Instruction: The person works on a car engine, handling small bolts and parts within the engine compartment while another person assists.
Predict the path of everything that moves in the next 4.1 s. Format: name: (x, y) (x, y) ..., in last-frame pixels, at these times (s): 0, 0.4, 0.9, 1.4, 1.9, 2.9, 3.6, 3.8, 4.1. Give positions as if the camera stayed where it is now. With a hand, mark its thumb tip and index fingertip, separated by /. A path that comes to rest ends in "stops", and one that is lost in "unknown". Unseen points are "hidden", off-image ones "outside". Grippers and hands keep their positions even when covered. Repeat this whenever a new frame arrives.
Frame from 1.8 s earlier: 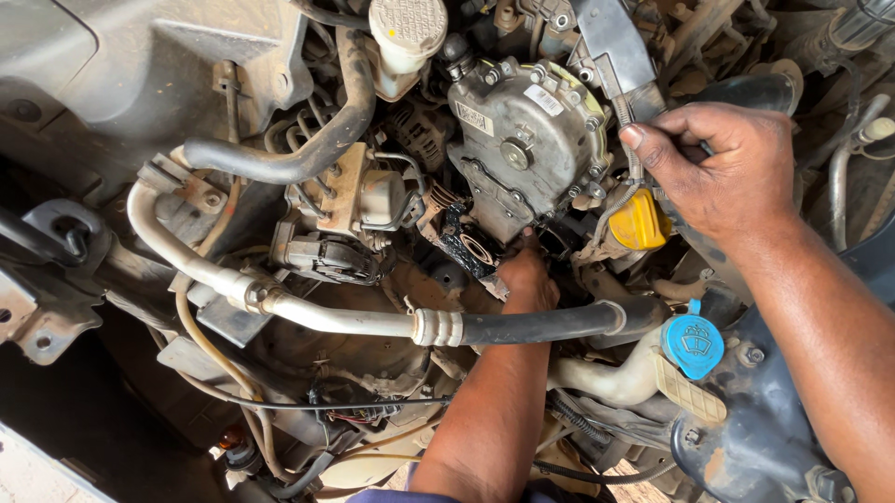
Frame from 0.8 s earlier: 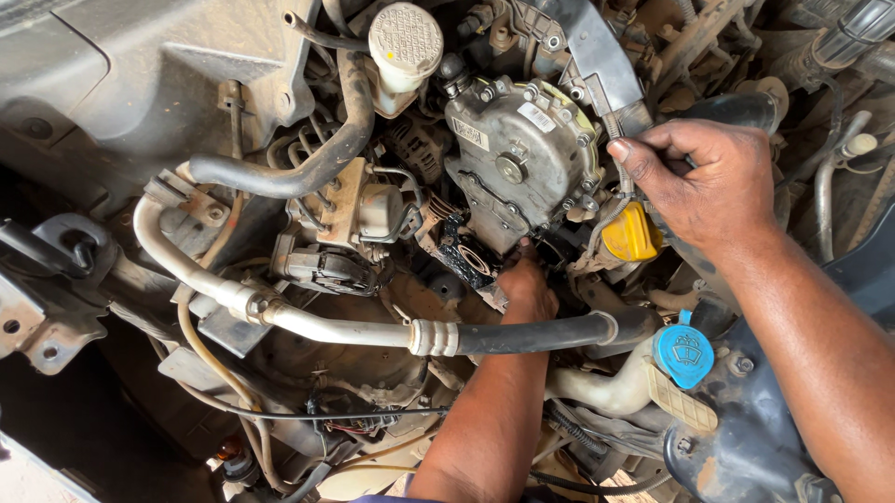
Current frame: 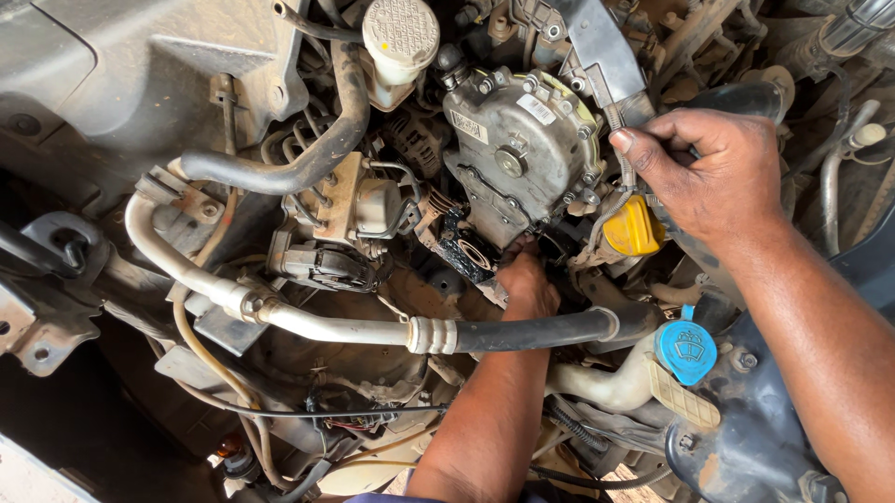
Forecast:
small metal bolt: hidden hidden hidden hidden hidden hidden (604, 257) (568, 257) (541, 274)
left hand: (528, 235)/(529, 237) (524, 236)/(529, 238) (529, 233)/(532, 235) (530, 234)/(530, 235) (530, 234)/(531, 235) (529, 235)/(529, 238) (521, 247)/(523, 240) (522, 269)/(519, 240) (500, 279)/(491, 240)
right hand: (621, 138)/(635, 141) (622, 139)/(636, 142) (622, 136)/(635, 143) (621, 135)/(637, 142) (622, 134)/(637, 139) (625, 136)/(639, 142) (598, 235)/(590, 222) (558, 217)/(559, 213) (534, 223)/(544, 219)

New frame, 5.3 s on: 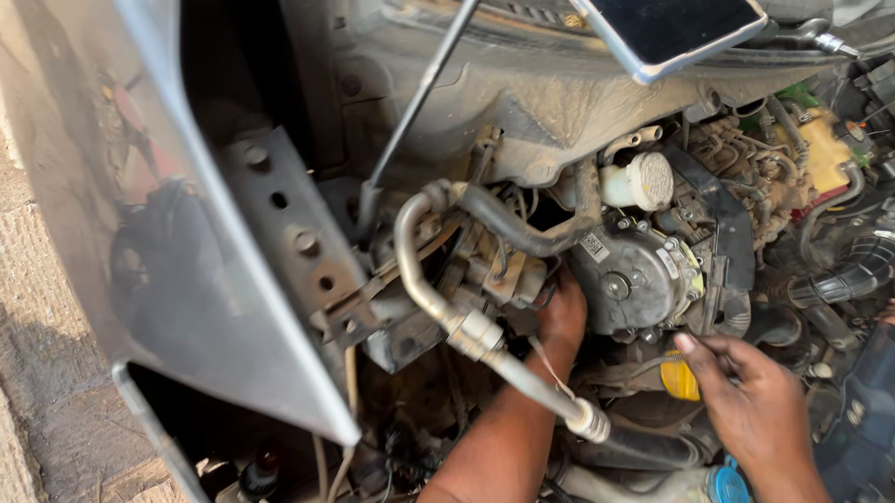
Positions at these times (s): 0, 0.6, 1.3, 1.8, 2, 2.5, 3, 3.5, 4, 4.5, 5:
small metal bolt: hidden (720, 369) (723, 381) (726, 389) (725, 390) (732, 379) stops
left hand: (564, 263)/(559, 255) (582, 251)/(588, 234) (573, 242)/(563, 230) (569, 245)/(559, 231) (568, 244)/(559, 231) (560, 243)/(553, 227) stops
right hand: (688, 350)/(699, 351) (674, 345)/(682, 341) (672, 365)/(679, 362) (675, 360)/(684, 359) (674, 360)/(684, 358) (684, 352)/(695, 349) (683, 351)/(691, 345) stops

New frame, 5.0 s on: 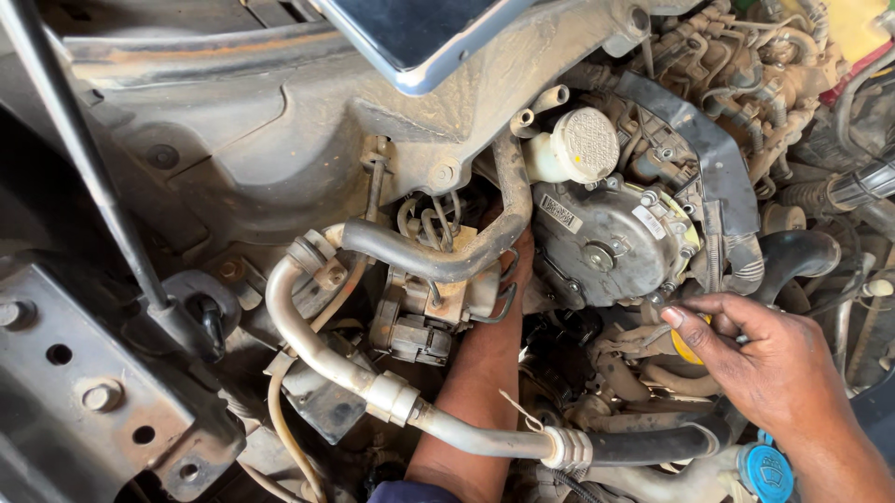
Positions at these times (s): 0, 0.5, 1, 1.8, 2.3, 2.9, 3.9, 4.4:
small metal bolt: (741, 340) (744, 340) (704, 338) (649, 337) (644, 335) (637, 329) stops
right hand: (672, 319)/(685, 306) (673, 322)/(682, 308) (674, 332)/(665, 317) (665, 338)/(646, 330) (652, 333)/(635, 326) stops

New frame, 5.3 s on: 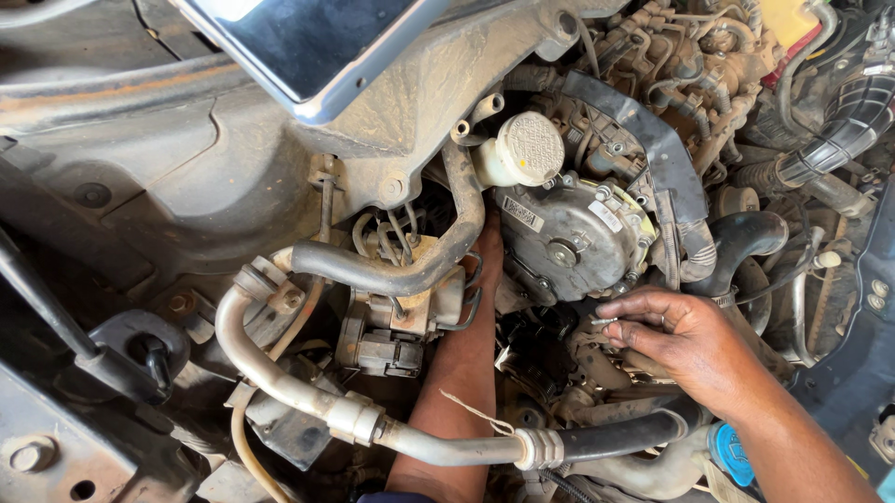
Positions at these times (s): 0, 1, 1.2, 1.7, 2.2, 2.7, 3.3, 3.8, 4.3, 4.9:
small metal bolt: (604, 321) (604, 321) (606, 322) (603, 299) (585, 308) hidden hidden hidden hidden hidden
left hand: (492, 218)/(487, 201) (487, 210)/(472, 199) (489, 210)/(473, 201) (508, 239)/(483, 237) (578, 307)/(588, 312) (519, 259)/(507, 266) (504, 223)/(488, 210) (494, 230)/(489, 220) stops
right hand: (619, 331)/(602, 314) (618, 332)/(602, 315) (619, 332)/(602, 314) (614, 317)/(607, 298) (597, 328)/(596, 305) (565, 337)/(568, 313) (555, 331)/(557, 308) (560, 327)/(565, 308) (561, 325)/(565, 304) (556, 324)/(560, 300)

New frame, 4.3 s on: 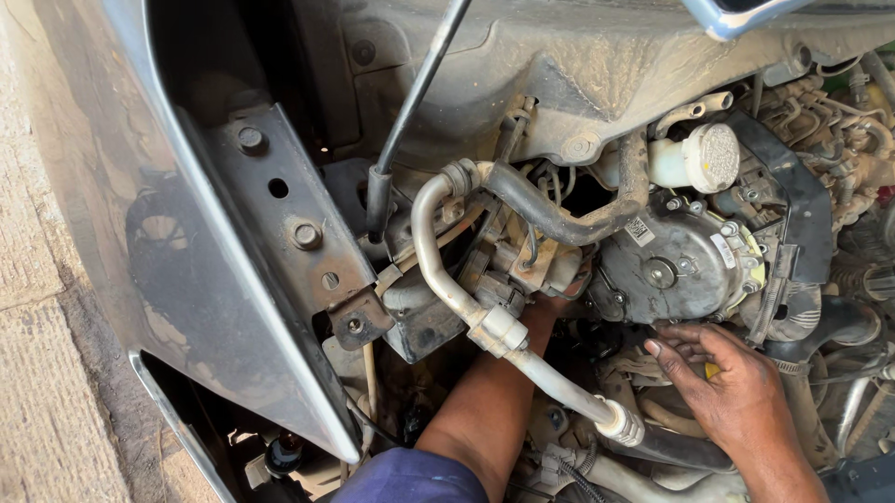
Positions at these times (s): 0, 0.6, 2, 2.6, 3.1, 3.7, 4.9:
right hand: (655, 353)/(663, 336) (649, 351)/(658, 331) (653, 366)/(662, 344) (648, 371)/(661, 354) (648, 372)/(658, 351) (653, 366)/(666, 353) (658, 371)/(672, 354)

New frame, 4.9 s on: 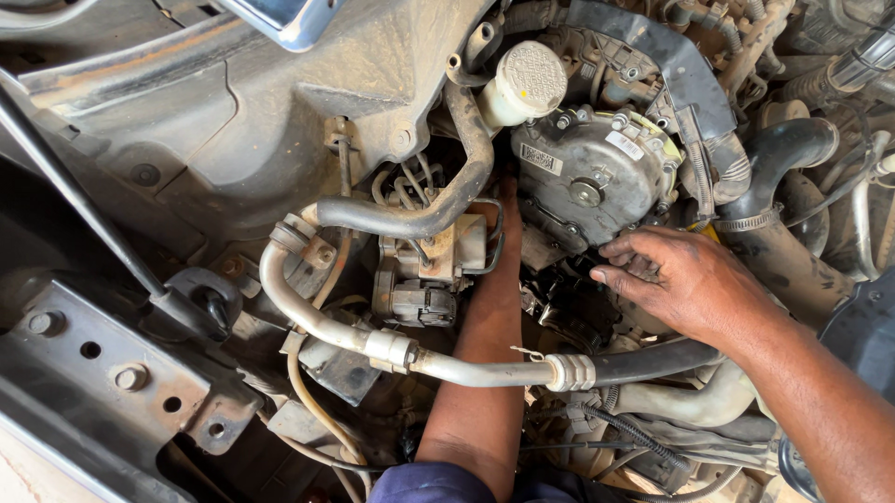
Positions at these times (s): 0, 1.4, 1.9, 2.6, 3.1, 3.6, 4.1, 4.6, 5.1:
left hand: (506, 177)/(469, 172) (505, 176)/(489, 166) (489, 170)/(481, 168) (489, 171)/(483, 168) (493, 176)/(485, 170) (494, 172)/(482, 169) (501, 174)/(490, 168) stops
right hand: (598, 280)/(611, 255) (596, 277)/(611, 251) (597, 276)/(611, 247) (616, 278)/(627, 246) (594, 273)/(609, 243) (593, 277)/(607, 244) (587, 276)/(604, 243) (588, 277)/(603, 246) (598, 271)/(610, 228)

